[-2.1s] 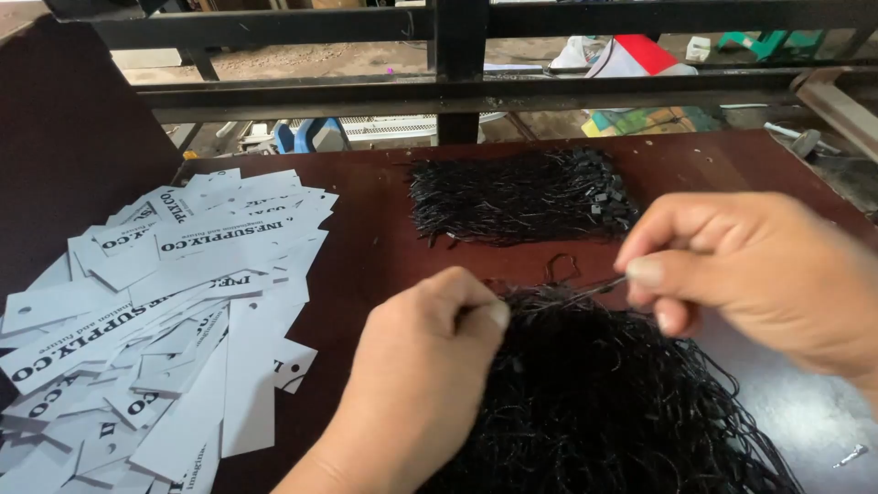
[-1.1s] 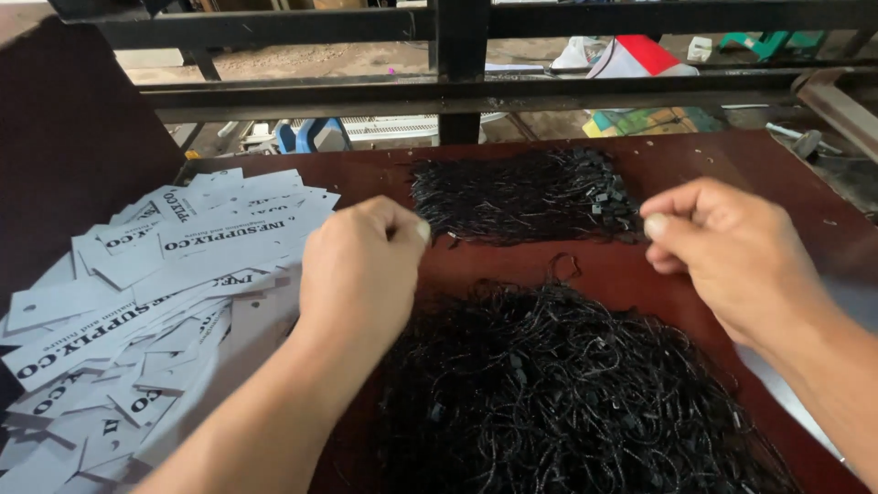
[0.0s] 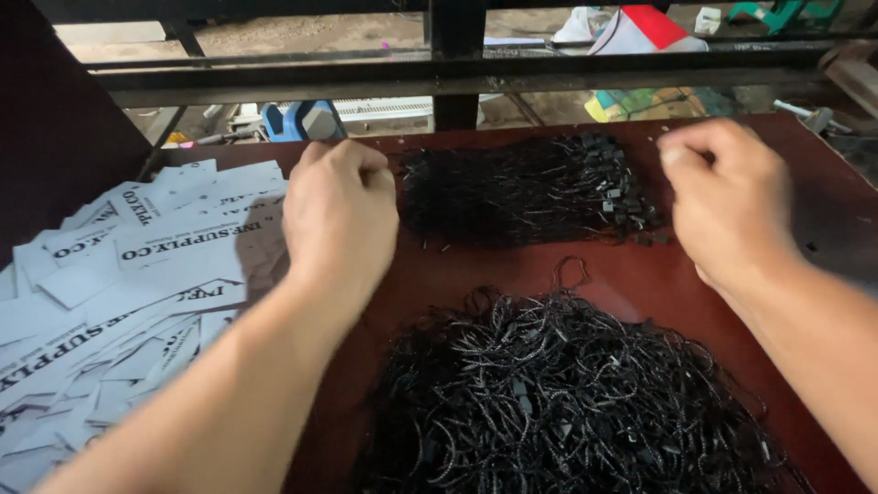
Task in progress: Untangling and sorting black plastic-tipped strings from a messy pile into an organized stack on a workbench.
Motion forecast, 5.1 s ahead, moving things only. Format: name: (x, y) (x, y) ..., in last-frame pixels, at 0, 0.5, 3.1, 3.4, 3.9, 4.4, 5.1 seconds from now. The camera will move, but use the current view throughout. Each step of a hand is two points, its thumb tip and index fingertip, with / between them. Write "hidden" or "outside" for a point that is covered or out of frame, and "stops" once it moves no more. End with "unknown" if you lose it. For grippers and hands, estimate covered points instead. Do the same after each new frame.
black plastic-tipped string: hidden hidden hidden (515, 302) (501, 306) (543, 291) (542, 254)
left hand: (372, 174)/(385, 172) (468, 305)/(458, 310) (470, 347)/(463, 357) (497, 308)/(507, 299) (480, 305)/(470, 296) (547, 330)/(528, 250) (398, 266)/(395, 304)
right hand: (678, 151)/(666, 146) (693, 185)/(684, 179) unknown

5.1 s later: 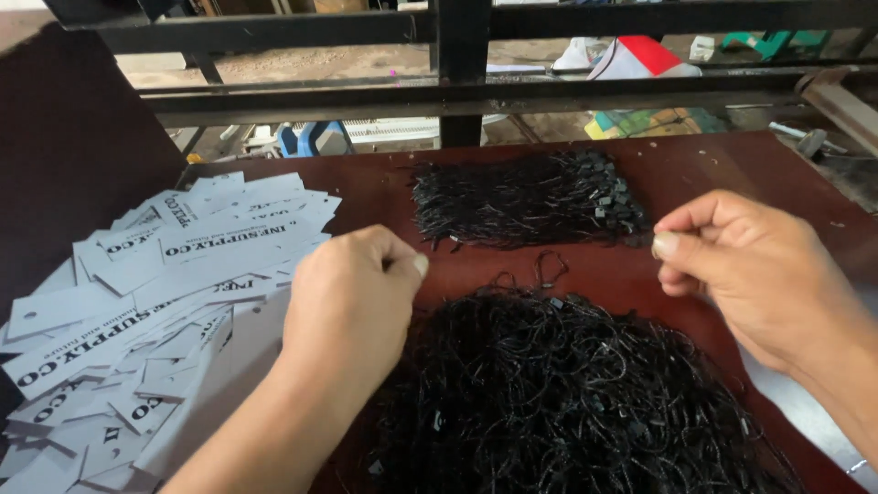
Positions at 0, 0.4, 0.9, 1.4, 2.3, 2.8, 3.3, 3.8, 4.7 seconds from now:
black plastic-tipped string: (540, 251) (527, 177) (524, 174) hidden hidden hidden hidden hidden hidden
black plastic-tipped string: hidden hidden hidden hidden hidden (597, 306) (613, 306) (586, 279) (523, 177)
left hand: (413, 260)/(410, 293) (418, 191)/(419, 209) (424, 182)/(421, 191) (471, 333)/(464, 341) (461, 331)/(447, 334) (603, 322)/(593, 232) (596, 350)/(575, 248) (478, 270)/(486, 303) (420, 189)/(432, 190)
right hand: (660, 242)/(662, 236) (633, 166)/(633, 166) (621, 166)/(615, 157) (575, 333)/(550, 311) (570, 312)/(570, 316) (603, 314)/(594, 308) (634, 288)/(637, 283) (681, 218)/(684, 219) (622, 167)/(620, 166)

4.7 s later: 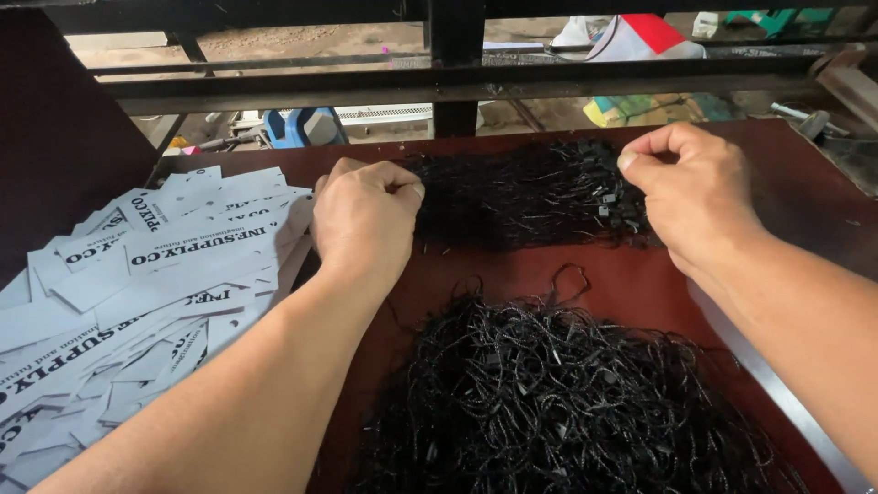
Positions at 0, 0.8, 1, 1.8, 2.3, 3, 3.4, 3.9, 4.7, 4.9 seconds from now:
black plastic-tipped string: hidden hidden hidden (545, 314) (561, 295) (560, 314) (562, 310) (561, 305) (579, 271) (575, 295)
left hand: (410, 188)/(423, 189) (490, 340)/(475, 342) (490, 339)/(483, 309) (494, 343)/(483, 338) (553, 326)/(546, 273) (556, 321)/(544, 346) (562, 307)/(560, 357) (520, 312)/(534, 339) (546, 239)/(542, 288) (547, 275)/(548, 307)
right hand: (628, 163)/(626, 161) (566, 325)/(571, 327) (571, 321)/(535, 283) (574, 316)/(569, 318) (571, 282)/(576, 291) (577, 326)/(544, 298) (579, 313)/(564, 308) (594, 297)/(586, 303) (624, 276)/(595, 288) (636, 292)/(595, 226)

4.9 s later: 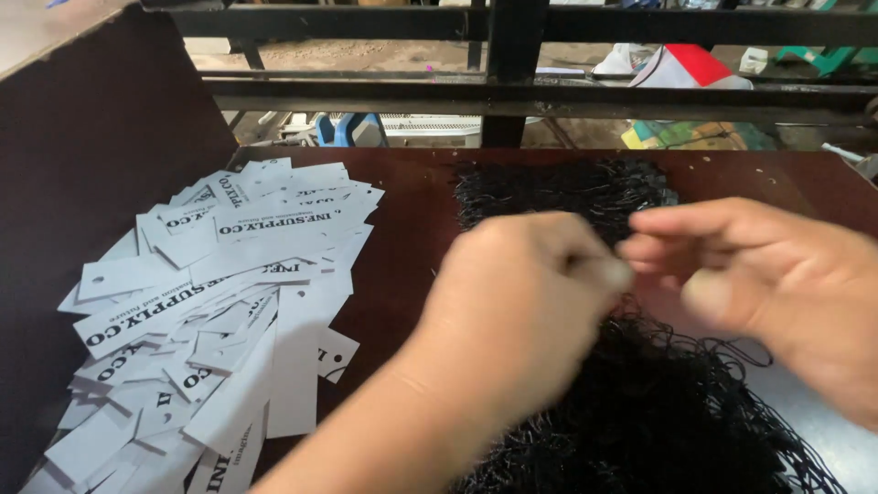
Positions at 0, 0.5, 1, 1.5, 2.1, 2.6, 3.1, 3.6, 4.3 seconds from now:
black plastic-tipped string: (631, 285) (642, 254) (579, 278) (576, 283) (568, 193) (565, 182) hidden hidden hidden
left hand: (605, 266)/(604, 295) (590, 248)/(577, 289) (459, 271)/(457, 299) (449, 288)/(446, 303) (450, 198)/(449, 218) (454, 185)/(459, 205) (442, 184)/(440, 182) (533, 342)/(510, 327) (529, 337)/(509, 314)
right hand: (681, 297)/(642, 236) (711, 246)/(688, 251) (697, 286)/(693, 263) (702, 277)/(702, 272) (689, 185)/(683, 183) (672, 179)/(664, 178) (701, 176)/(691, 165) (609, 329)/(600, 329) (640, 355)/(636, 351)

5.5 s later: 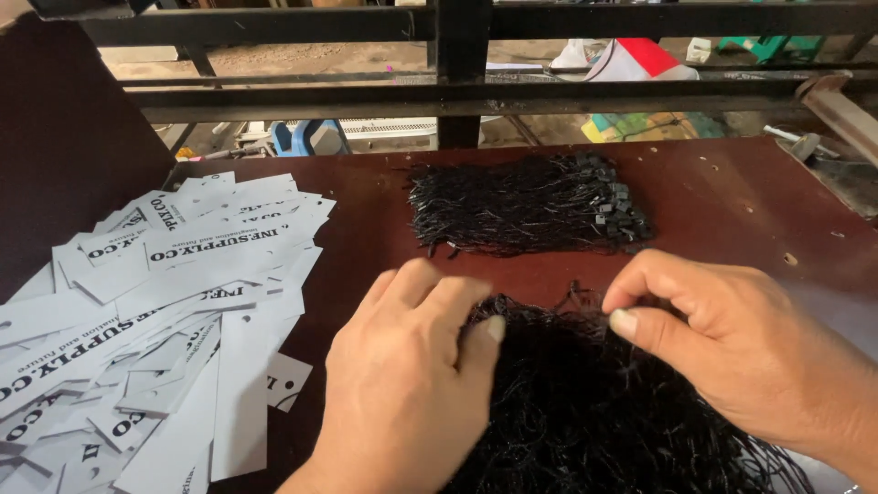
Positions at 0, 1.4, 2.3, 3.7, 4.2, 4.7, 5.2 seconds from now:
black plastic-tipped string: (590, 316) (571, 313) (536, 186) hidden hidden hidden hidden
black plastic-tipped string: hidden hidden hidden (595, 313) (602, 315) (608, 299) (640, 278)
left hand: (495, 323)/(487, 297) (610, 335)/(599, 308) (415, 196)/(429, 218) (488, 332)/(477, 332) (484, 330)/(473, 331) (518, 303)/(502, 256) (508, 245)/(518, 262)
right hand: (618, 320)/(619, 331) (600, 303)/(586, 316) (647, 180)/(653, 176) (608, 321)/(610, 331) (623, 313)/(608, 311) (605, 295)/(601, 282) (646, 213)/(627, 205)

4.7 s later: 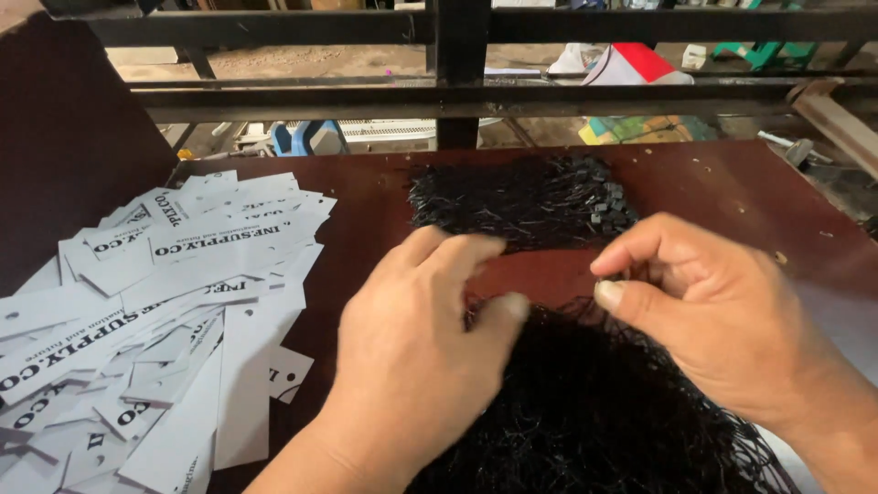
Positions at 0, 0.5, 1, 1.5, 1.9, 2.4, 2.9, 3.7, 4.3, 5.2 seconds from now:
black plastic-tipped string: (604, 295) (635, 274) (613, 284) (538, 311) (560, 273) (553, 280) (568, 268) (631, 277) (591, 244) (545, 206)
left hand: (515, 297)/(499, 251) (505, 240)/(515, 256) (535, 268)/(499, 201) (530, 317)/(533, 353) (533, 226)/(536, 277) (497, 247)/(511, 285) (547, 284)/(516, 280) (590, 313)/(567, 330) (446, 397)/(478, 359) (428, 210)/(417, 235)
right hand: (601, 291)/(597, 278) (640, 210)/(622, 202) (625, 242)/(612, 234) (697, 260)/(675, 263) (606, 263)/(586, 280) (605, 293)/(586, 302) (624, 261)/(596, 254) (716, 219)/(703, 232) (781, 246)/(795, 234) (660, 184)/(661, 189)

